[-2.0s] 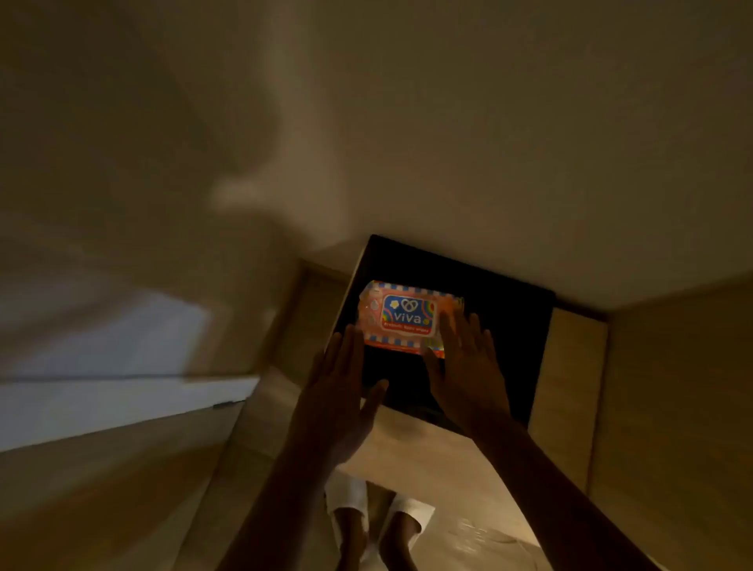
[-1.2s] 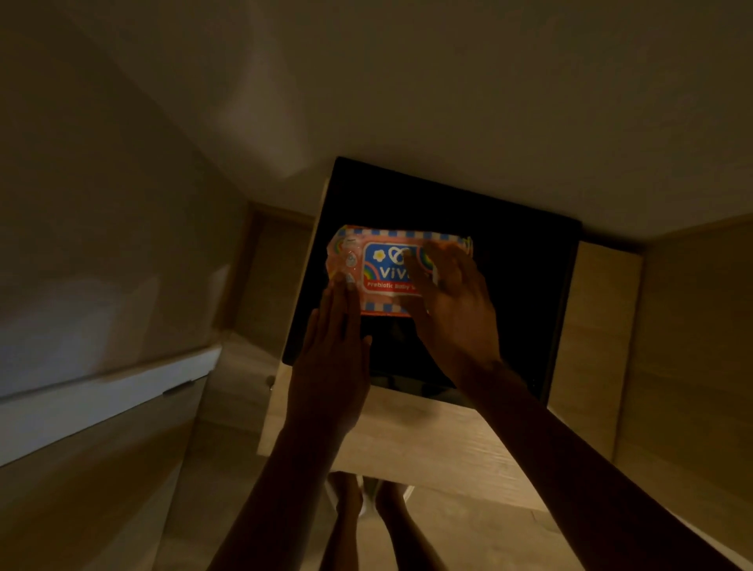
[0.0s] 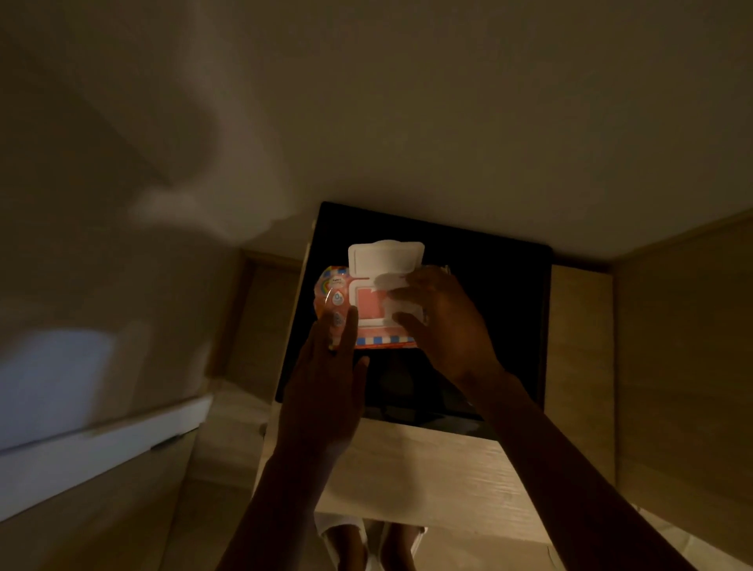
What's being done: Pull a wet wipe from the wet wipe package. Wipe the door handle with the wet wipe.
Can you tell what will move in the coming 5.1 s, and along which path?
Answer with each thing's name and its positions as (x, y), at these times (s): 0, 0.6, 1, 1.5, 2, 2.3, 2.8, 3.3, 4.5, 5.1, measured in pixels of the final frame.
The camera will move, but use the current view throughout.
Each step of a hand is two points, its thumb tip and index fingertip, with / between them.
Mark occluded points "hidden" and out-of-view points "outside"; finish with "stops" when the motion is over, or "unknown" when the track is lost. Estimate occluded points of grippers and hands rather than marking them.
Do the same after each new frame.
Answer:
white wet wipe: (397, 306) (399, 297) (412, 290) (427, 289) outside hidden hidden hidden hidden hidden
left hand: (366, 354)/(351, 314) (354, 343)/(347, 319) (353, 354)/(347, 306) (369, 375)/(352, 325) outside unknown
right hand: (398, 314)/(394, 292) (413, 290)/(413, 291) (454, 275)/(440, 278) (509, 243)/(490, 257) unknown

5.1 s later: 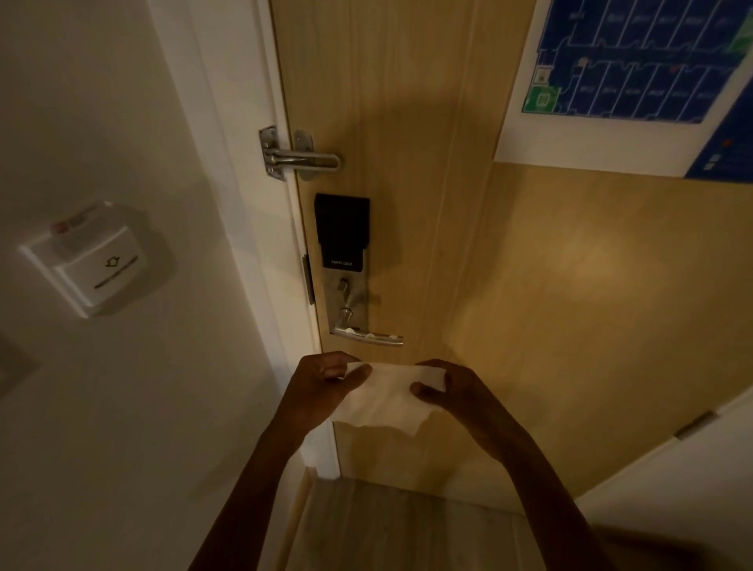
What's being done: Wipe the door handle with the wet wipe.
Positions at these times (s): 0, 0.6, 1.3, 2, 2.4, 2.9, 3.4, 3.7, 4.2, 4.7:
white wet wipe: (387, 396) (421, 363) (382, 321) (387, 347) (403, 346) (396, 353) (386, 345) (390, 323) (364, 330) (359, 329)
left hand: (368, 367)/(368, 367) (339, 339)/(341, 335) (326, 322)/(335, 319) (332, 318)/(336, 313) (332, 319)/(335, 312) (333, 321)/(335, 313) (333, 321)/(334, 311) stops
right hand: (407, 384)/(408, 373) (442, 340)/(437, 335) (381, 319)/(371, 317) (381, 331)/(381, 328) (400, 323)/(397, 330) (400, 337)/(398, 330) (385, 333)/(383, 321) (397, 315)/(397, 310) (364, 317)/(362, 324) (355, 325)/(355, 328)

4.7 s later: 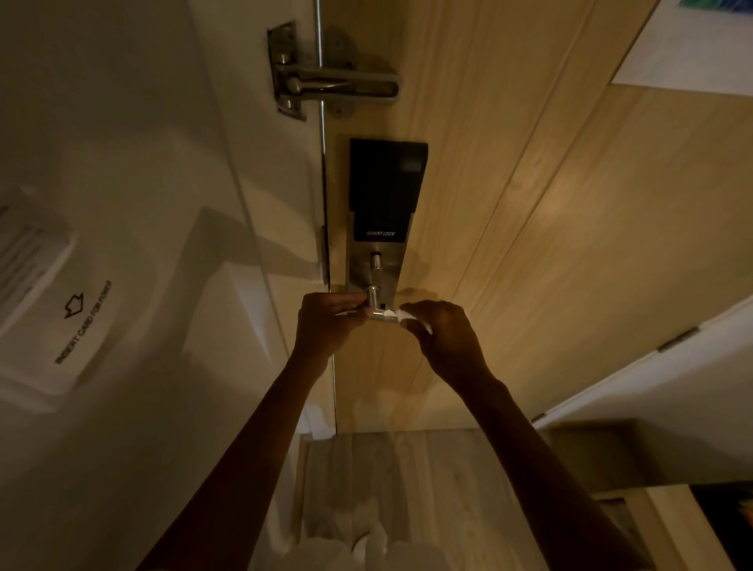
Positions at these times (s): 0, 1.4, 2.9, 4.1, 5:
white wet wipe: (405, 317) (392, 299) (389, 311) (406, 313) (375, 306)
left hand: (367, 309)/(364, 292) (353, 290)/(361, 294) (344, 285)/(351, 289) (343, 281)/(347, 286) (345, 289)/(344, 279)
right hand: (402, 314)/(397, 316) (396, 295)/(394, 293) (404, 328)/(398, 306) (412, 315)/(410, 304) (363, 320)/(384, 303)

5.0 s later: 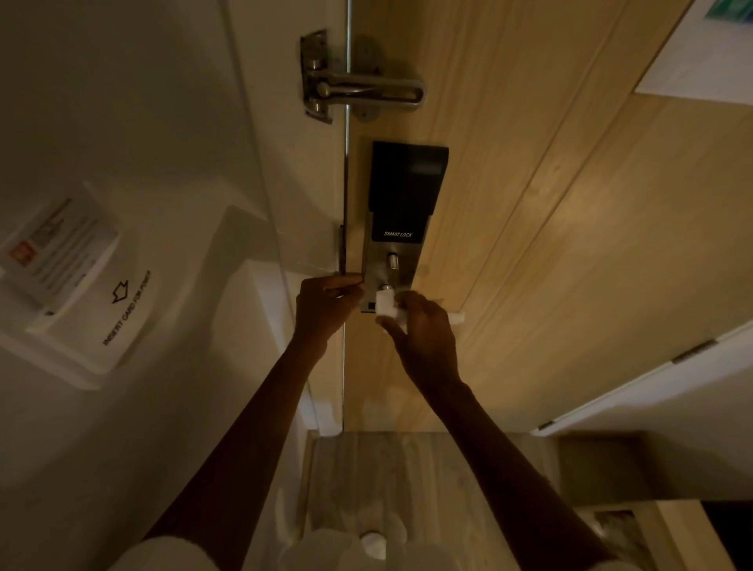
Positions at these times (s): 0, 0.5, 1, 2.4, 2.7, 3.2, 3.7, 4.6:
white wet wipe: (389, 305) (409, 314) (391, 308) (433, 327) (415, 324) (414, 324) (433, 327) (485, 329)
left hand: (360, 288)/(360, 278) (361, 282)/(368, 277) (362, 284)/(366, 283) (366, 273)/(366, 271) (367, 275)/(368, 272) (368, 275)/(370, 274) (366, 275)/(368, 276) (362, 272)/(368, 280)
right hand: (377, 318)/(398, 302) (414, 324)/(423, 313) (394, 325)/(401, 309) (436, 326)/(433, 310) (423, 320)/(414, 300) (423, 331)/(419, 310) (437, 324)/(438, 313) (487, 298)/(479, 316)

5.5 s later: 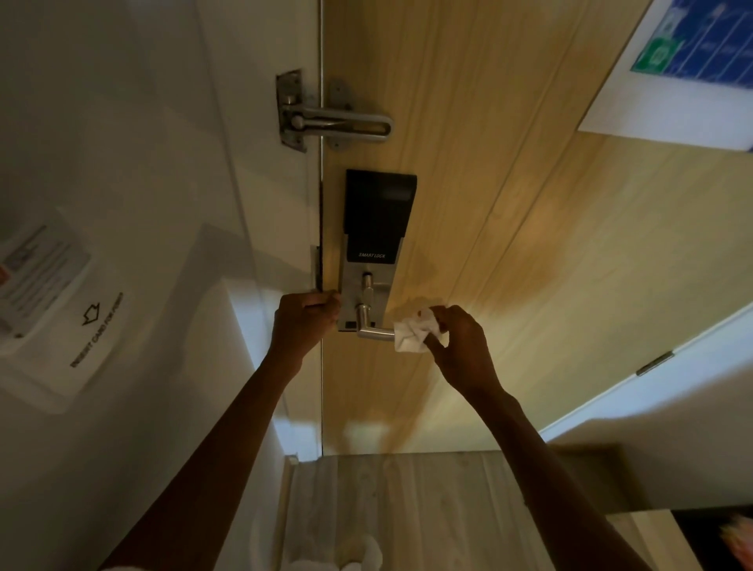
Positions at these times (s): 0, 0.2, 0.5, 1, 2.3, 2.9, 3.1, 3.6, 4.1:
white wet wipe: (415, 331) (416, 332) (410, 332) (385, 344) (388, 334) (362, 324) (377, 333) (382, 333) (450, 325)
right hand: (422, 337)/(426, 311) (420, 336)/(441, 306) (420, 333)/(417, 327) (386, 344)/(389, 334) (384, 342)/(394, 325) (367, 340)/(379, 333) (382, 342)/(392, 329) (391, 346)/(395, 329) (452, 325)/(452, 330)

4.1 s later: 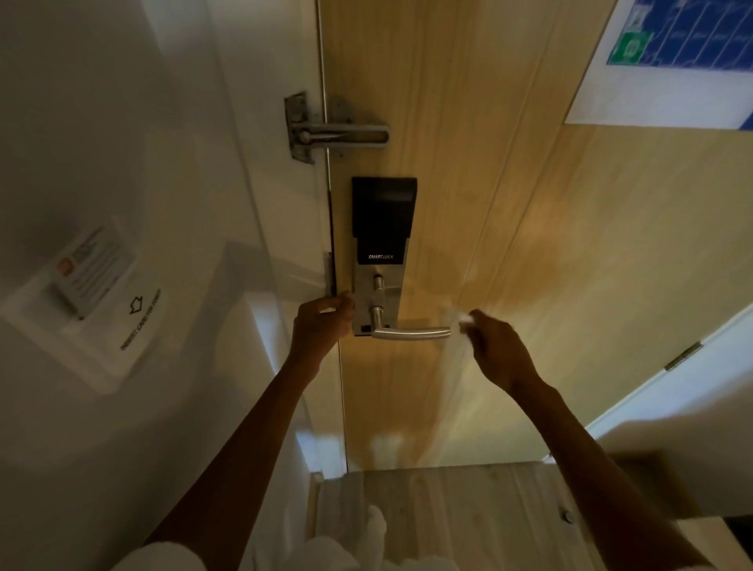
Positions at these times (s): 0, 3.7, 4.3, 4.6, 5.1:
white wet wipe: (462, 323) (415, 353) (372, 334) (376, 345) (450, 348)
left hand: (354, 296)/(357, 302) (329, 289)/(350, 307) (330, 283)/(351, 308) stops
right hand: (464, 322)/(465, 327) (419, 352)/(413, 341) (372, 346)/(368, 329) (378, 354)/(370, 337) (457, 352)/(450, 337)

